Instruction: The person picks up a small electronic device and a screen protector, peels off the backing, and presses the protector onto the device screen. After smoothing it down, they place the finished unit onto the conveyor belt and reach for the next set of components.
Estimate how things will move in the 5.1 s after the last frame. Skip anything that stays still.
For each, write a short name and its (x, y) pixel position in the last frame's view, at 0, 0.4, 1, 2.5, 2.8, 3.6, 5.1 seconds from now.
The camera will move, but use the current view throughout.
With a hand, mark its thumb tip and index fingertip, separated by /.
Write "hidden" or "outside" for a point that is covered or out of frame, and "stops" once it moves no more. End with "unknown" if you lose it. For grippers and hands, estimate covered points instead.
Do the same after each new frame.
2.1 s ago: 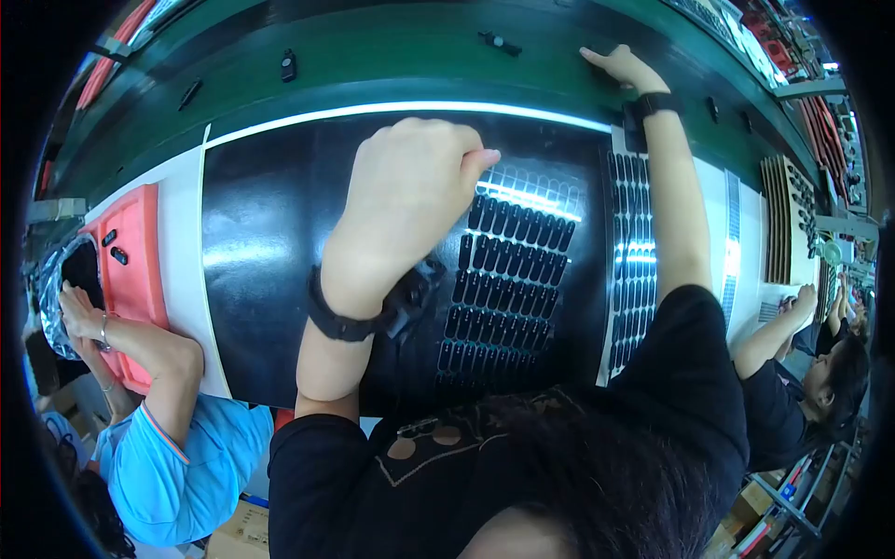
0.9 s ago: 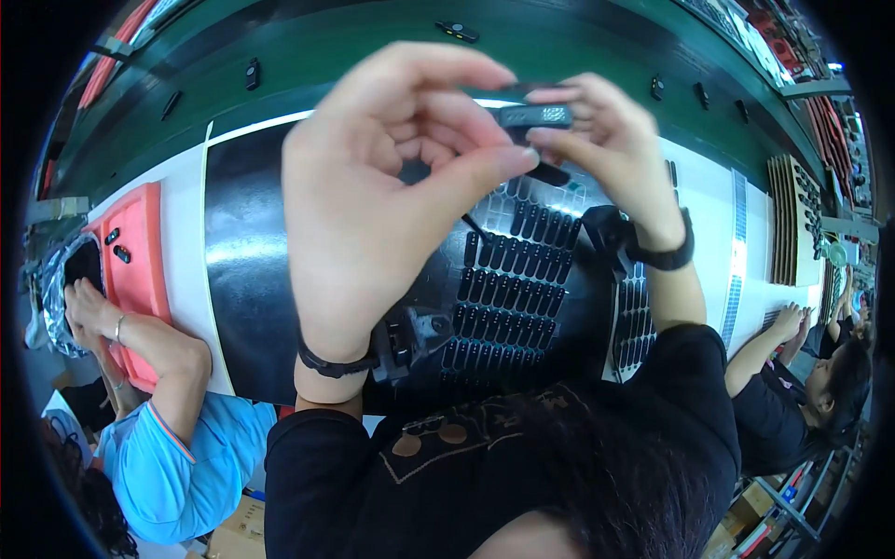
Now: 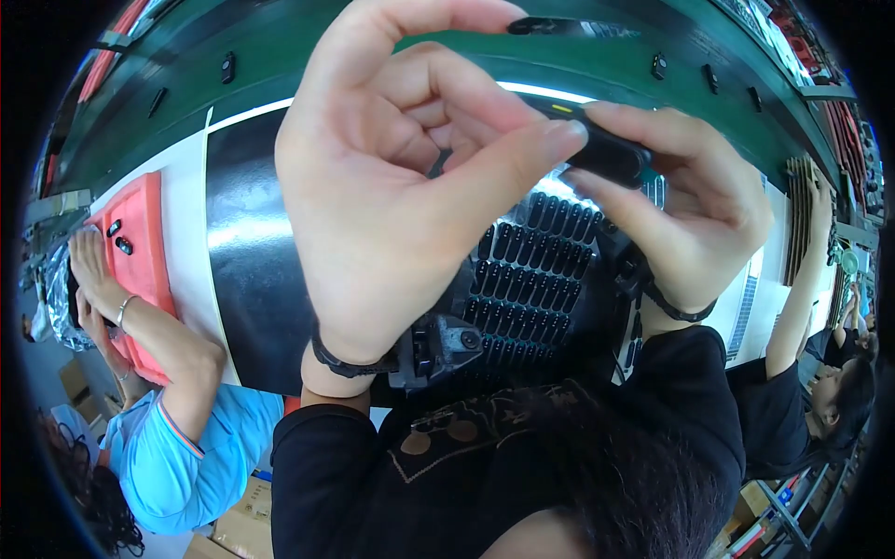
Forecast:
small black electronic device: (587, 137) (578, 132) (543, 19) (256, 27) stops
small black electronic device: (659, 64) (659, 64) hidden (568, 97) (569, 105) (569, 118) (345, 24)
small black electronic device: (710, 78) (710, 78) (710, 78) (710, 78) (710, 78) (710, 78) outside
black oval screen protector: (601, 152) (590, 143) (541, 17) hidden hidden hidden hidden
black oval screen protector: hidden hidden hidden (564, 106) (575, 112) (573, 127) hidden
black oval screen protector: (562, 27) (497, 11) (442, 4) outside outside outside (463, 101)
left hand: (544, 133)/(483, 8) (501, 128)/(468, 18) (446, 97)/(436, 22) (486, 97)/outside (512, 113)/outside (536, 150)/(517, 24) (440, 91)/(409, 86)
right hand: (582, 183)/(605, 115) (583, 179)/(598, 114) (562, 25)/outside (560, 126)/(568, 57) (546, 139)/(560, 65) (553, 150)/(568, 84) (546, 6)/(576, 7)

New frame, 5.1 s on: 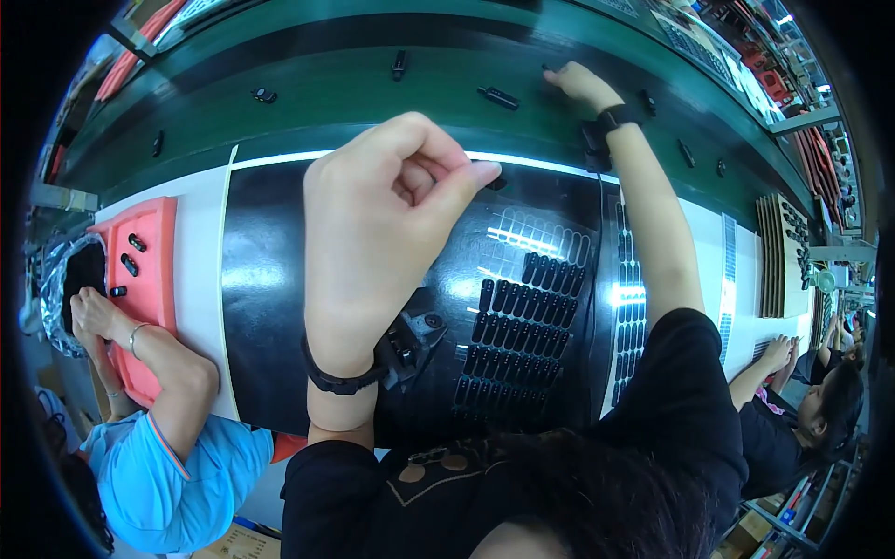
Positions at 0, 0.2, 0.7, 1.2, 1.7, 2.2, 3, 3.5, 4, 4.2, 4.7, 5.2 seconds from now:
small black electronic device: (548, 71) (527, 66) (548, 170) (558, 186) (536, 179) (516, 162) (461, 76) stops
small black electronic device: (647, 101) (647, 101) (647, 101) (647, 101) (647, 101) (647, 101) (572, 67) (536, 193) (528, 193) (556, 175) (611, 193) (616, 194)
black oval screen protector: (495, 182) (495, 181) (548, 178) (562, 192) (543, 185) (523, 167) hidden hidden hidden hidden hidden hidden
black oval screen protector: hidden hidden hidden hidden hidden hidden hidden hidden hidden (579, 245) (612, 202) (614, 204)
black oval screen protector: hidden hidden hidden hidden hidden hidden hidden hidden hidden (537, 305) (536, 290) (534, 275)
black oval screen protector: hidden hidden hidden hidden hidden hidden hidden hidden hidden (604, 203) (585, 117) (592, 125)
left hand: (479, 173)/(456, 166) (450, 165)/(433, 167) (493, 142)/(484, 173) (510, 175)/(494, 184) (481, 160)/(459, 171) (490, 145)/(496, 144) (493, 223)/(492, 191) (516, 280)/(515, 276) (551, 314)/(561, 304) (555, 252)/(567, 205) (562, 199)/(531, 95) (569, 197)/(537, 101)
right hand: (541, 82)/(567, 82) (526, 72)/(520, 68) (533, 209)/(552, 148) (545, 216)/(561, 158) (538, 205)/(547, 153) (528, 181)/(528, 134) (557, 74)/(573, 66) (524, 195)/(520, 197) (522, 194)/(516, 194) (547, 186)/(535, 171) (579, 231)/(592, 164) (587, 227)/(605, 170)

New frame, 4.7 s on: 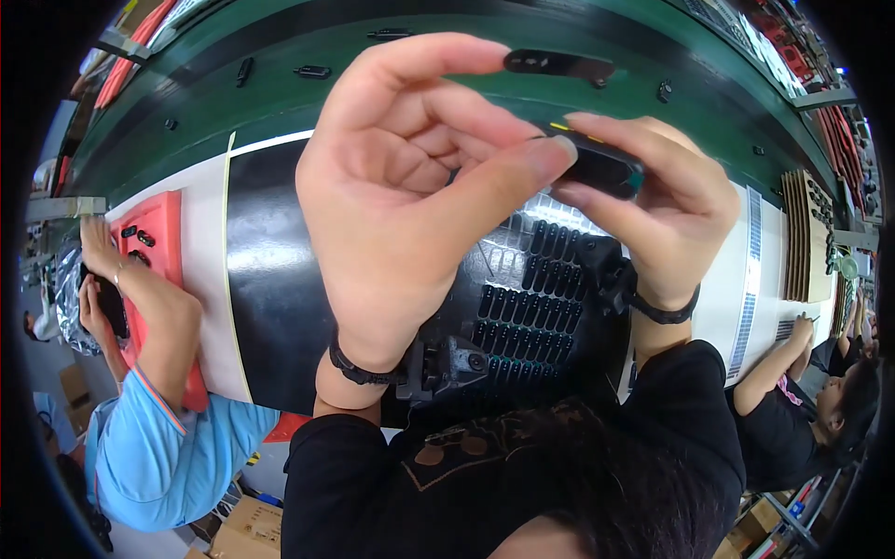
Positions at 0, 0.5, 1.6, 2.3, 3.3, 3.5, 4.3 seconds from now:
small black electronic device: (593, 157) (601, 158) (544, 144) (440, 65) stops
small black electronic device: (628, 89) (628, 89) (628, 89) (511, 37) (511, 120) (508, 126) (511, 128)
black oval screen protector: (598, 168) (607, 170) (550, 149) hidden hidden hidden hidden
black oval screen protector: (506, 273) (506, 256) (471, 224) hidden (519, 126) stops
black oval screen protector: (558, 64) (574, 76) (493, 17) (431, 12) hidden hidden (477, 53)
left hand: (535, 165)/(488, 44) (550, 163)/(502, 51) (521, 123)/(474, 31) (436, 115)/(414, 21) (435, 140)/(406, 43) (441, 135)/(415, 44) (468, 109)/(453, 37)
right hand: (568, 201)/(579, 123) (579, 197)/(596, 130) (567, 167)/(552, 122) (510, 54)/(527, 41) (522, 156)/(525, 81) (523, 164)/(526, 90) (534, 153)/(527, 96)

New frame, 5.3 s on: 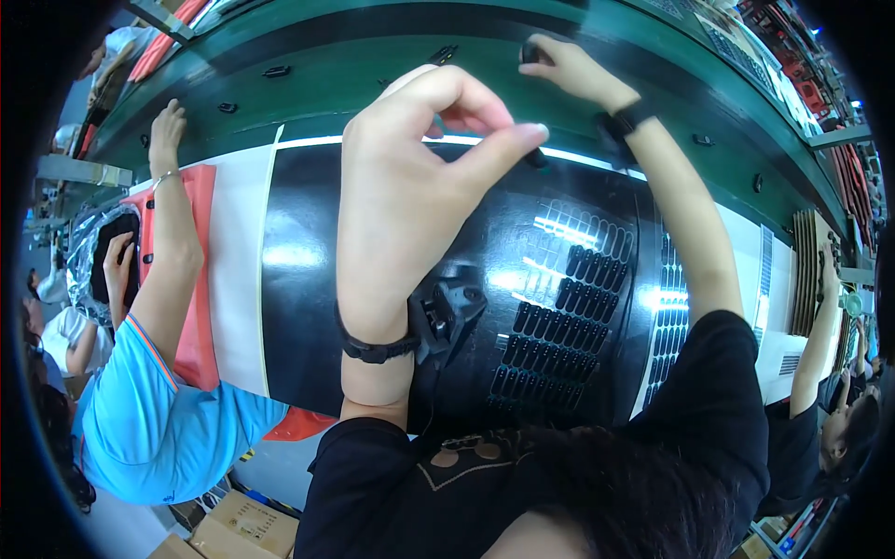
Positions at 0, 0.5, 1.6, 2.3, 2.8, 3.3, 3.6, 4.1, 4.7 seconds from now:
small black electronic device: (319, 113) (248, 118) stops
small black electronic device: (530, 53) (600, 131) (630, 154) (637, 165) (639, 172) (651, 199) (645, 202) (633, 185) (614, 165)
black oval screen protector: (534, 157) (599, 146) (629, 162) (638, 171) (638, 179) (649, 202) (645, 204) (634, 191) (618, 170)
left hand: (516, 127)/(500, 115) (558, 118)/(546, 111) (583, 132)/(567, 151) (590, 147)/(574, 161) (594, 150)/(579, 164) (603, 172)/(587, 188) (596, 177)/(583, 190) (594, 168)/(573, 180) (606, 151)/(590, 171)
right hand: (529, 75)/(528, 56) (581, 133)/(573, 112) (609, 183)/(616, 119) (607, 204)/(630, 140) (607, 210)/(630, 141) (616, 227)/(644, 164) (614, 226)/(641, 165) (609, 212)/(631, 155) (616, 185)/(614, 140)

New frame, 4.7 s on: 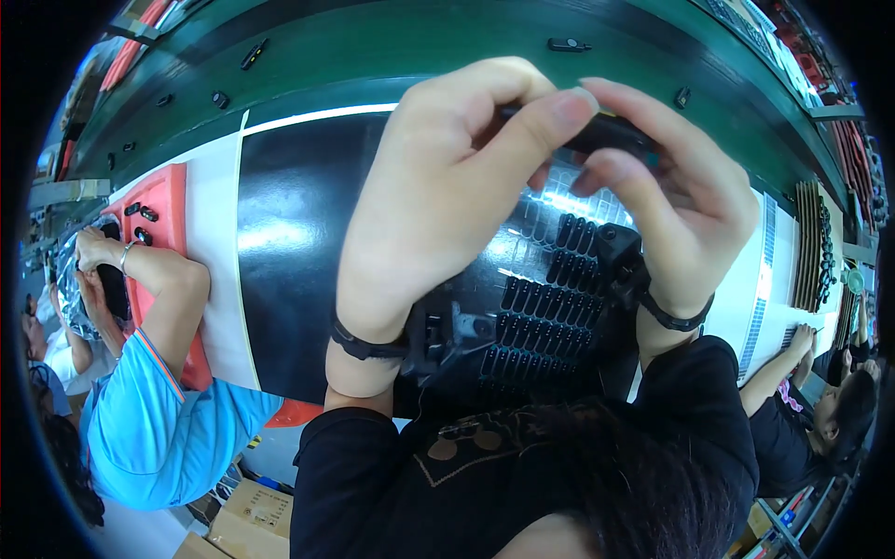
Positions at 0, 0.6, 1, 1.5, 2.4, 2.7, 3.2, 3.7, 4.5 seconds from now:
small black electronic device: (598, 131) (495, 22) stops
small black electronic device: (566, 45) (530, 17) (523, 12) (621, 174) (729, 232) (710, 214) (672, 187) (653, 171) (620, 135)
black oval screen protector: hidden hidden hidden hidden hidden (702, 215) (668, 190) (655, 177) (621, 139)
left hand: (589, 113)/(570, 137) (534, 142)/(499, 113) (560, 209)/(554, 190) (577, 221)/(580, 211) unknown
right hand: (603, 154)/(599, 99) (528, 28)/(532, 4) (535, 36)/(544, 32) (629, 153)/(604, 163) (703, 240)/(728, 196) (680, 229)/(704, 179) (646, 206)/(666, 153) (645, 197)/(657, 148) (642, 137)/(623, 111)

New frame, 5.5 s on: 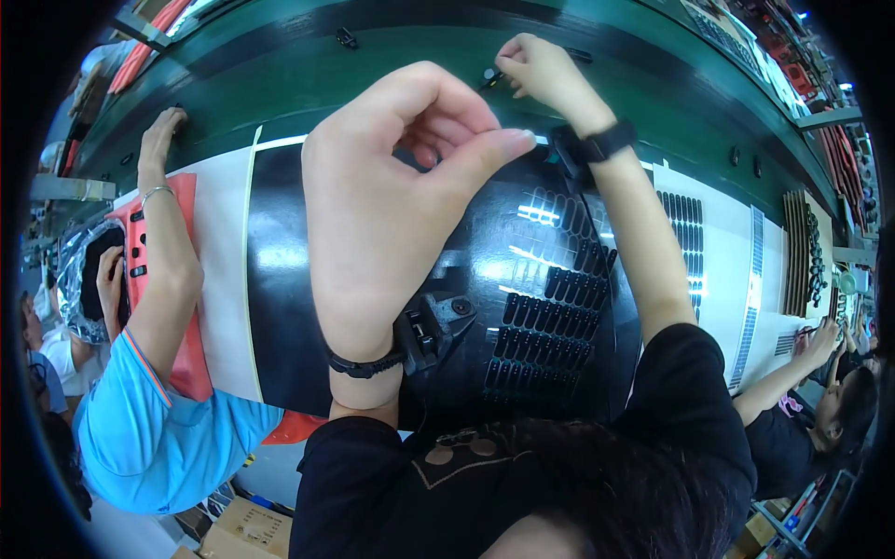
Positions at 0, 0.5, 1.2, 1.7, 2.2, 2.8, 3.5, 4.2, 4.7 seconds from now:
small black electronic device: (492, 78) (569, 118) (588, 126) (587, 153) (589, 155) (586, 149) (598, 175) (633, 252) (530, 66)
black oval screen protector: (540, 68) (508, 48) (510, 107) (591, 161) (594, 161) (590, 150) (616, 192) (649, 267) hidden
left hand: (497, 143)/(483, 122) (541, 127)/(512, 56) (506, 135)/(480, 76) (541, 148)/(527, 123) (561, 150)/(540, 134) (553, 117)/(544, 153) (603, 173)/(601, 169) (659, 207)/(649, 198) (560, 159)/(555, 144)
right hand: (497, 64)/(503, 59) (600, 147)/(591, 105) (591, 164)/(603, 95) (586, 189)/(597, 120) (592, 190)/(602, 130) (597, 176)/(597, 118) (636, 188)/(621, 170) (660, 225)/(641, 248) (568, 99)/(574, 87)

